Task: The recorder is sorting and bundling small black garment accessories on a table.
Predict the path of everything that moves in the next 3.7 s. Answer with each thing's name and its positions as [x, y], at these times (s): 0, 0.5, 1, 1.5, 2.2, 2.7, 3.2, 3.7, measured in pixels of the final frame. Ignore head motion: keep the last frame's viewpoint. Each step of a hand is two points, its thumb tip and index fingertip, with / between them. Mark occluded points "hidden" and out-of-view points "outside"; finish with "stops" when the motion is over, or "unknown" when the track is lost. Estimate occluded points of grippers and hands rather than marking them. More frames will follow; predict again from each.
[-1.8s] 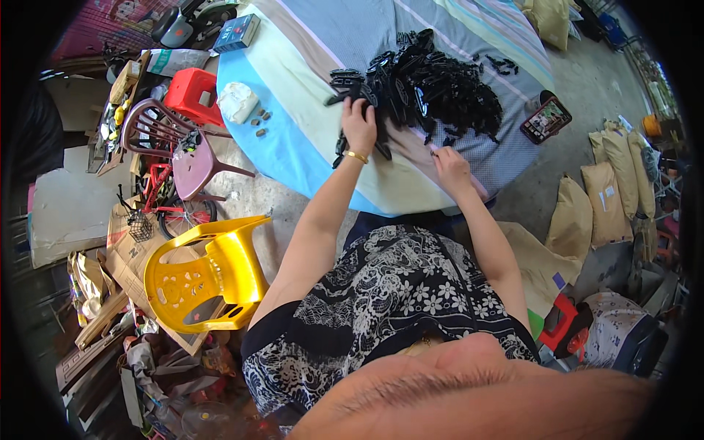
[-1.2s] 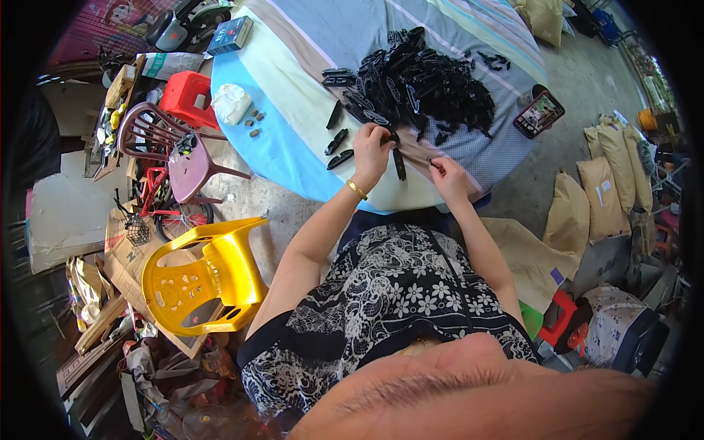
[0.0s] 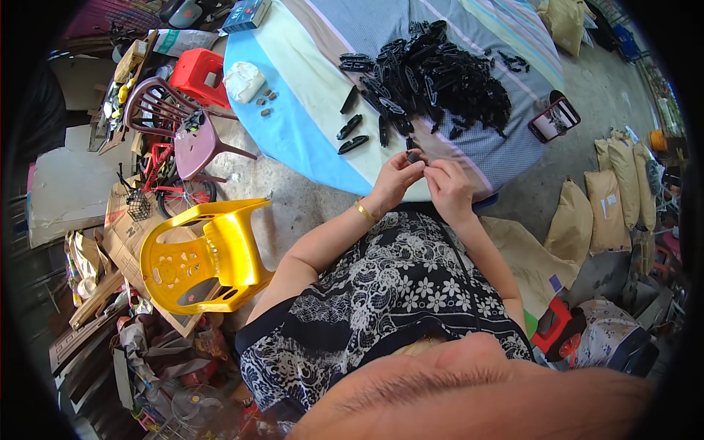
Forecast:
black plastic clip: [416, 159] [428, 172] [428, 188] stops
black plastic clip: [409, 144] [409, 144] [411, 148] [421, 167] [424, 165] [425, 168] [427, 173] [430, 176]
left hand: [417, 163]/[418, 150] [415, 170]/[408, 157] [413, 158]/[407, 143] [414, 169]/[416, 157] [420, 171]/[422, 159] [420, 170]/[420, 159] [403, 138]/[386, 117] [392, 143]/[389, 132]
right hand: [428, 175]/[428, 167] [428, 183]/[431, 176] [455, 140]/[458, 131] [452, 152]/[457, 149] [436, 172]/[437, 167] [426, 179]/[426, 171] [434, 171]/[439, 163] [451, 134]/[457, 130]

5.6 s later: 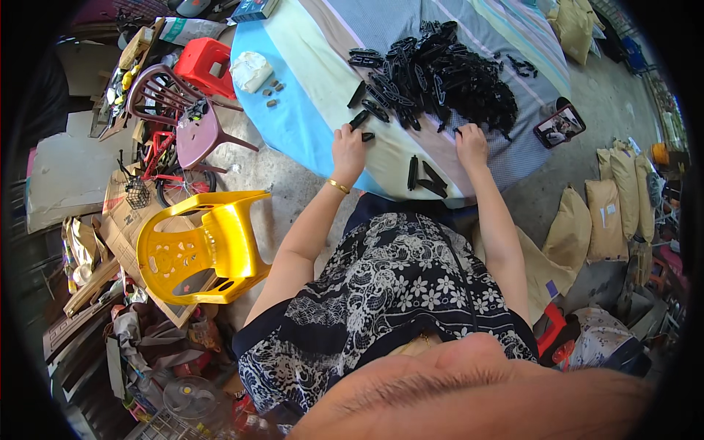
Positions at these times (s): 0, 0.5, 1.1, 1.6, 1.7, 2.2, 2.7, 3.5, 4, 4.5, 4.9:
black plastic clip: [362, 137] [408, 154] [413, 155] [421, 164] [417, 161] [381, 155] [396, 169] stops
black plastic clip: [359, 119] [359, 119] [359, 119] [359, 119] [359, 119] [359, 119] [366, 123] [424, 156] [419, 158] [415, 162] [383, 154]
left hand: [365, 144]/[359, 131] [410, 162]/[407, 147] [409, 161]/[409, 151] [414, 162]/[414, 151] [415, 164]/[416, 152] [389, 158]/[380, 137] [365, 132]/[361, 124] [420, 162]/[425, 149] [416, 163]/[419, 155] [419, 165]/[418, 154] [391, 153]/[381, 138]
right hand: [456, 135]/[457, 129] [424, 161]/[425, 156] [427, 164]/[427, 159] [427, 167]/[427, 161] [426, 168]/[427, 164] [458, 143]/[464, 134] [468, 133]/[472, 129] [438, 162]/[438, 156] [433, 172]/[432, 165] [421, 174]/[418, 166] [445, 136]/[452, 126]

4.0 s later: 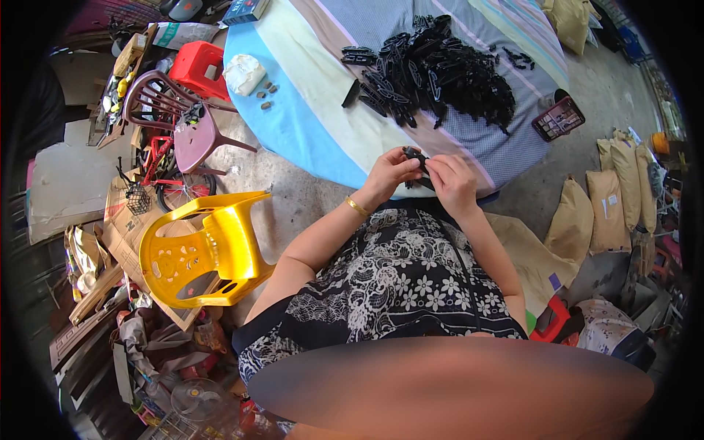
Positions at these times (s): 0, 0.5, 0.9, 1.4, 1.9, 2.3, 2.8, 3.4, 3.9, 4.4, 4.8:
black plastic clip: [416, 156] [412, 160] [380, 152] [388, 164] stops
black plastic clip: [351, 93] [351, 93] [351, 93] [355, 95] [417, 149] [420, 152] [413, 156] [383, 158] stops
black plastic clip: hidden hidden hidden hidden [373, 108] [373, 108] [373, 108] [373, 108] [373, 117] [415, 149] [409, 154]
left hand: [413, 161]/[417, 152] [416, 162]/[416, 151] [389, 151]/[378, 136] [357, 101]/[350, 95] [417, 155]/[417, 138] [418, 157]/[420, 144] [416, 160]/[415, 149] [387, 125]/[371, 127] [378, 120]/[368, 116] [421, 161]/[419, 143] [415, 157]/[414, 146]
right hand: [431, 169]/[429, 163] [419, 171]/[416, 163] [443, 132]/[450, 122] [447, 134]/[450, 129] [435, 150]/[440, 146] [436, 161]/[436, 156] [420, 168]/[419, 165] [439, 119]/[446, 112] [448, 139]/[449, 137] [430, 158]/[430, 153] [425, 164]/[426, 156]

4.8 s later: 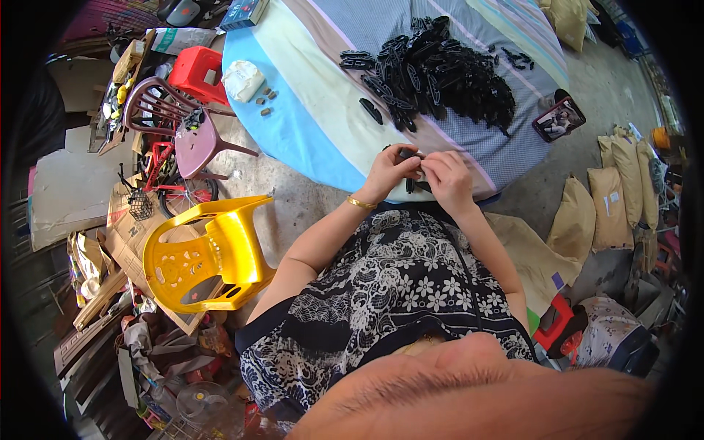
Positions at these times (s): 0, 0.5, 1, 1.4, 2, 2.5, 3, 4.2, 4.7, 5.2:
black plastic clip: [409, 157] [384, 145] [382, 153] stops
black plastic clip: [371, 111] [371, 111] [371, 110] [379, 123] [411, 153] [410, 177] [417, 184] [413, 174] [423, 180] [373, 150]
left hand: [415, 160]/[415, 149] [391, 152]/[382, 134] [377, 106]/[356, 102] [379, 122]/[368, 112] [410, 158]/[407, 144] [415, 155]/[422, 167] [412, 194]/[419, 184] [417, 180]/[420, 170] [415, 185]/[418, 169] [374, 145]/[367, 143]
right hand: [426, 167]/[426, 159] [438, 147]/[441, 142] [466, 129]/[468, 124] [452, 146]/[454, 142] [426, 161]/[429, 158] [426, 179]/[426, 172] [422, 195]/[423, 181] [427, 184]/[429, 172] [422, 192]/[421, 179] [470, 134]/[468, 123]

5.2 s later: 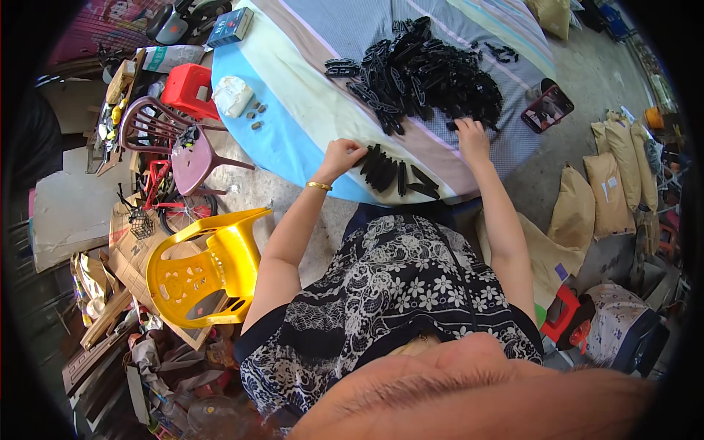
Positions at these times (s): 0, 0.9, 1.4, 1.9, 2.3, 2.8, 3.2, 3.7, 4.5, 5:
black plastic clip: hidden [398, 147] [401, 163] [396, 167] [395, 157] hidden hidden hidden hidden hidden
black plastic clip: hidden [393, 125] [393, 125] [393, 125] [393, 125] [411, 137] [409, 167] [391, 163] [425, 168] [425, 171]
black plastic clip: hidden [362, 110] [362, 110] [362, 110] [362, 110] [362, 110] [362, 110] [362, 110] [362, 114] [389, 137]
left hand: [363, 151]/[357, 149] [396, 154]/[395, 141] [404, 173]/[404, 159] [396, 172]/[398, 159] [393, 154]/[395, 148] [407, 146]/[409, 134] [415, 178]/[414, 164] [395, 169]/[400, 158] [367, 127]/[369, 113] [393, 150]/[395, 133]
right hand: [458, 131]/[456, 121] [430, 156]/[431, 150] [418, 172]/[415, 167] [417, 170]/[418, 159] [450, 138]/[455, 135] [441, 154]/[447, 148] [428, 175]/[427, 170] [408, 175]/[406, 168] [431, 162]/[435, 157] [427, 142]/[431, 141]

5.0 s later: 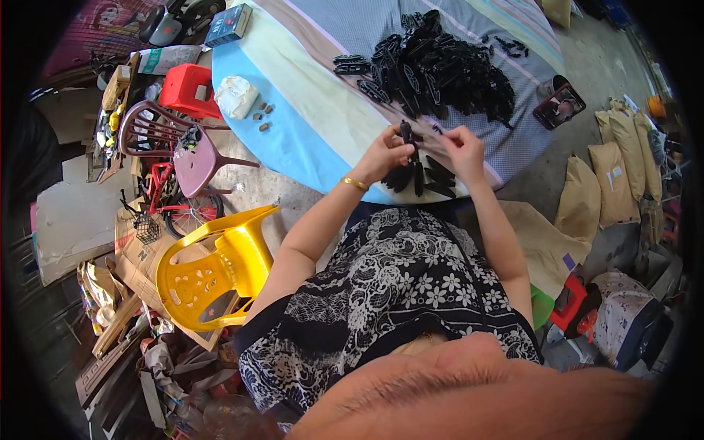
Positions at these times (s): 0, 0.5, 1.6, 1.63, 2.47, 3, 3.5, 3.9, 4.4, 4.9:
black plastic clip: [407, 136] [420, 156] [429, 170] [431, 167] hidden hidden hidden hidden hidden hidden
black plastic clip: hidden hidden hidden hidden [419, 122] [423, 149] [426, 159] [420, 180] [429, 183] hidden
left hand: [409, 146]/[409, 129] [420, 160]/[422, 148] [418, 180]/[422, 165] [419, 176]/[423, 162] [419, 133]/[413, 121] [426, 159]/[425, 149] [419, 151]/[425, 154] [423, 171]/[426, 178] [420, 191]/[427, 177] [418, 144]/[418, 138]
right hand: [442, 138]/[446, 137] [435, 165]/[434, 162] [431, 174]/[434, 160] [434, 169]/[436, 155] [478, 131]/[483, 123] [437, 158]/[438, 152] [440, 168]/[440, 161] [441, 186]/[434, 180] [431, 189]/[432, 174] [470, 125]/[480, 118]

